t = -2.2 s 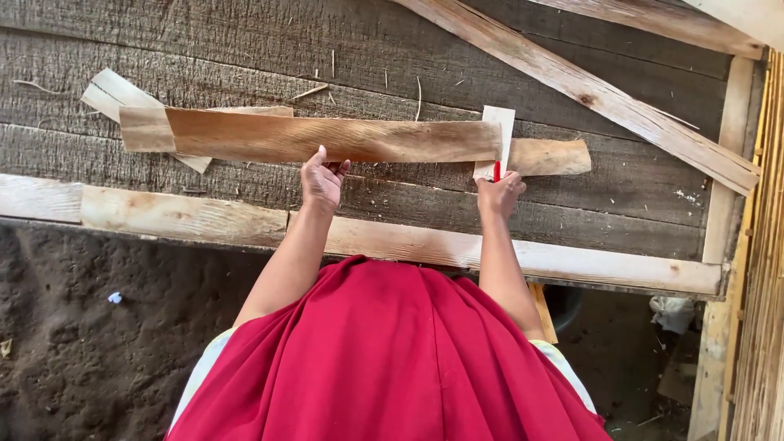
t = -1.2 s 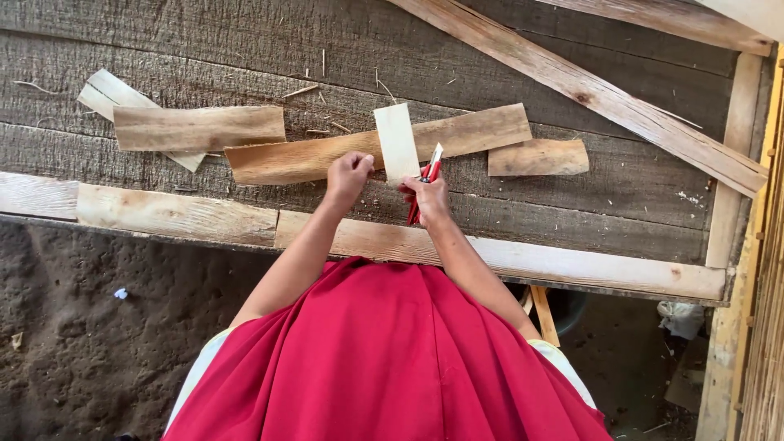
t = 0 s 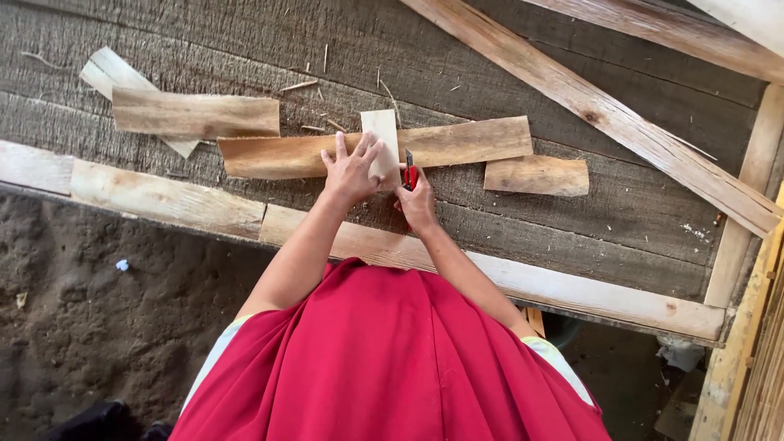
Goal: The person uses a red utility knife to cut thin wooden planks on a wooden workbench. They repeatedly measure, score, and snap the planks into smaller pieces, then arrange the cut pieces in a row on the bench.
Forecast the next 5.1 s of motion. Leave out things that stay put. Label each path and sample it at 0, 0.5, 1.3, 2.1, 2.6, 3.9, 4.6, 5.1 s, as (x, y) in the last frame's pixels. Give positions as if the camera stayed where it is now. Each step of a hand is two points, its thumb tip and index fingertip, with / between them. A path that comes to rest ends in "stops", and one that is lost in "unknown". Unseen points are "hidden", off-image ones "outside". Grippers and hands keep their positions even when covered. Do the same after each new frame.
red utility knife: (409, 178) (408, 174) (408, 166) (402, 143) (400, 146) (398, 145) (413, 209) (399, 147)
right hand: (396, 185)/(401, 170) (394, 183)/(401, 168) (397, 180)/(403, 166) (395, 152)/(404, 152) (390, 146)/(398, 141) (387, 142)/(394, 141) (405, 193)/(409, 197) (385, 141)/(398, 140)

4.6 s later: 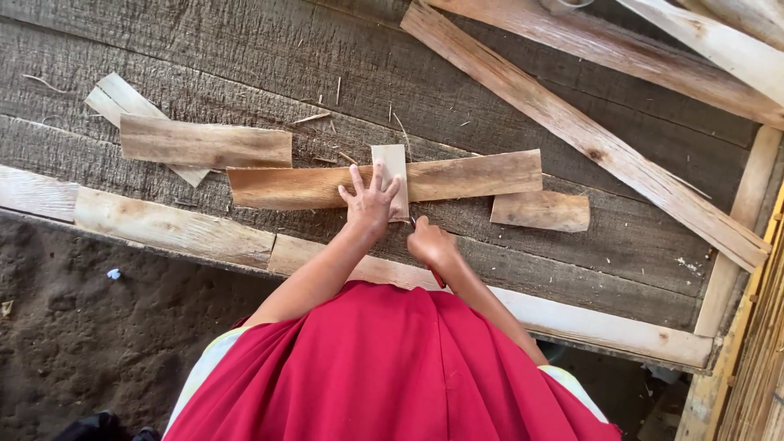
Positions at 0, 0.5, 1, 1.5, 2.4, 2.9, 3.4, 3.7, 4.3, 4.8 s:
red utility knife: (425, 249) (413, 186) (415, 186) (420, 233) (470, 205) (479, 211) (468, 205) (445, 201) (416, 199) (440, 207)
small pale rectangular wood template: (390, 181) (390, 179) (390, 176) (391, 178) (393, 182) (391, 183) (391, 195) (391, 195) (385, 187) (415, 187)
long brown thin wood plank: (385, 183) (385, 183) (386, 181) (385, 182) (318, 185) (316, 185) (315, 189) (315, 189) (306, 189) (330, 191)
tan thin wood plank piece: hidden hidden hidden hidden (481, 162) (489, 173) (479, 164) (433, 131) (306, 80) (306, 80)
left hand: (395, 212)/(397, 182) (393, 211)/(397, 182) (395, 211)/(399, 181) (396, 209)/(397, 181) (397, 210)/(399, 180) (397, 209)/(398, 180) (409, 200)/(410, 168) (379, 169)/(384, 162) (355, 206)/(351, 166) (386, 180)/(387, 168)
right hand: (419, 234)/(421, 235) (400, 181)/(411, 178) (402, 181)/(409, 178) (413, 215)/(414, 216) (460, 187)/(468, 195) (481, 189)/(492, 194) (467, 182)/(479, 185) (435, 178)/(445, 180) (400, 202)/(409, 198) (422, 207)/(437, 201)

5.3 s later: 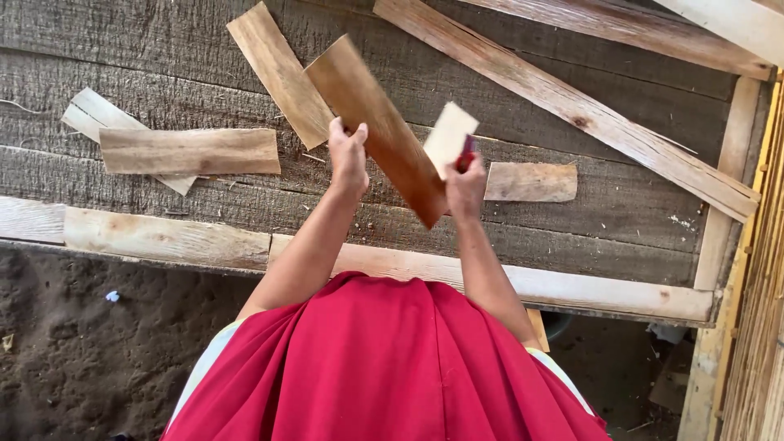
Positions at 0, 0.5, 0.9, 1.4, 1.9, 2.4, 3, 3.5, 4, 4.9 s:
red utility knife: (466, 157) (456, 162) (455, 172) (435, 192) (429, 203) (426, 207) (438, 209) (446, 209) (446, 204) (452, 177)
small pale rectangular wood template: (448, 138) (429, 150) (416, 170) (420, 173) (420, 177) (423, 171) (411, 174) (421, 175) stops
long brown thin wood plank: (377, 130) (370, 155) (378, 170) (389, 174) (387, 185) stops
left hand: (362, 122)/(348, 111) (357, 171)/(344, 172) (393, 195)/(403, 212) (398, 178)/(396, 149) (393, 187)/(381, 166) (401, 198)/(393, 175) (402, 190)/(383, 163) (424, 200)/(412, 166) (419, 204)/(415, 166) (416, 204)/(416, 167)
right hand: (447, 163)/(453, 162) (442, 164)/(451, 155) (444, 175)/(452, 171) (422, 205)/(435, 202) (415, 208)/(431, 201) (410, 203)/(420, 201) (420, 206)/(431, 197) (428, 208)/(438, 203) (433, 207)/(441, 201) (445, 190)/(455, 164)

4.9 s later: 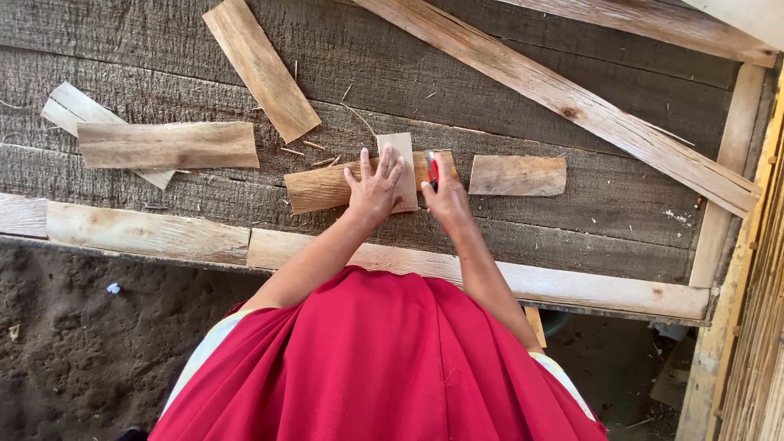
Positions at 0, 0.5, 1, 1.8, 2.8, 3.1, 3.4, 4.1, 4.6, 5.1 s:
red utility knife: (432, 173) (416, 171) (415, 170) (414, 167) hidden hidden hidden hidden hidden hidden
right hand: (425, 186)/(437, 159) (411, 186)/(413, 158) (423, 214)/(423, 183) (411, 181)/(417, 151) (424, 227)/(425, 197) (417, 186)/(422, 155) (411, 183)/(415, 153) (426, 231)/(426, 202) (410, 180)/(413, 151) (422, 213)/(422, 181)

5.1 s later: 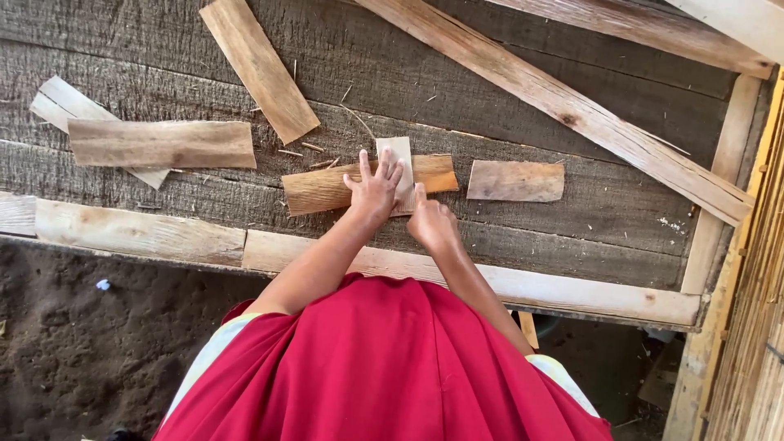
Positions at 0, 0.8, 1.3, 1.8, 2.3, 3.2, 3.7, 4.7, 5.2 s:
red utility knife: hidden (464, 170) (497, 173) (443, 178) (374, 184) (404, 139) (332, 159) (207, 119) (158, 130)
small pale rectangular wood template: (396, 174) (396, 174) (397, 174) (436, 156) (431, 151) stops
long brown thin wood plank: (369, 184) (347, 188) (344, 188) (351, 185) (280, 159) (249, 142) (239, 141) (166, 137) (107, 115)
grey-brown thin wood plank: (162, 145) (162, 145) (162, 145) (162, 145) (162, 145) (162, 145) (162, 145) (181, 142) (155, 117)
small orange-brown wood offcut: hidden (434, 172) (492, 157) stops
left hand: (395, 202)/(398, 168) (399, 203)/(400, 166) (398, 203)/(400, 166) (349, 197)/(348, 168) (312, 156)/(313, 123) (338, 182)/(337, 171) (308, 194)/(305, 186) (163, 168)/(146, 165) (158, 153)/(153, 154)
right hand: (421, 217)/(422, 185) (446, 181)/(460, 176) (474, 178)/(498, 173) (414, 203)/(450, 173) (347, 189)/(364, 173) (396, 155)/(409, 145) (323, 172)/(337, 160) (197, 154)/(220, 129) (151, 161)/(168, 138)

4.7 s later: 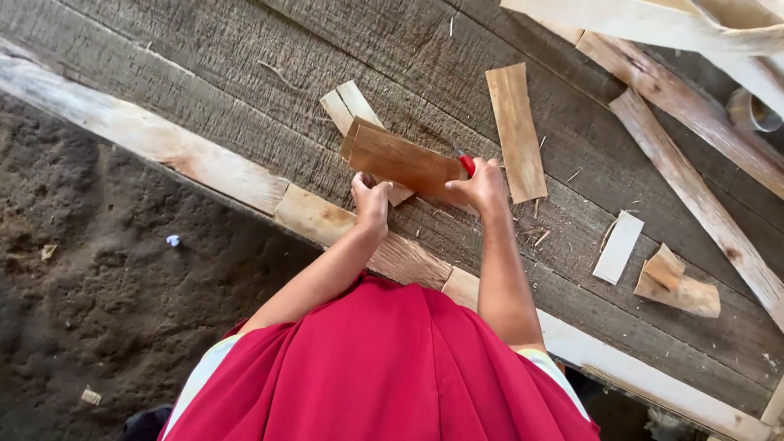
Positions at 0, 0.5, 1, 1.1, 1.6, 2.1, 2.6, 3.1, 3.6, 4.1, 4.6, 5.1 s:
red utility knife: (467, 164) (418, 159) (467, 158) (509, 149) (476, 140) (401, 161) (300, 78) (87, 9) outside outside outside outside
long brown thin wood plank: (410, 163) (373, 129) (381, 141) (383, 138) (375, 131) (295, 112) (160, 37) outside outside outside outside outside
tan thin wood plank piece: (516, 132) (516, 132) (516, 132) (516, 132) (430, 126) (335, 169) (224, 114) outside outside outside outside outside
grey-brown thin wood plank: (398, 163) (387, 136) (393, 152) (395, 150) (390, 147) (330, 127) (244, 100) (68, 19) (93, 78) outside outside outside
pale split thin wood plank: (355, 115) (355, 115) (355, 115) (355, 115) (355, 115) (355, 115) (248, 62) outside outside outside stops
left hand: (391, 186)/(364, 174) (400, 175)/(380, 168) (404, 176)/(395, 173) (405, 174)/(396, 172) (400, 162)/(392, 155) (332, 174)/(326, 175) (223, 119)/(222, 113) (5, 29)/(8, 27) outside outside outside outside
right hand: (448, 192)/(467, 174) (404, 184)/(417, 166) (448, 171)/(458, 157) (496, 163)/(520, 145) (451, 157)/(458, 151) (385, 176)/(410, 161) (288, 101)/(293, 88) (79, 40)/(82, 28) outside outside outside outside

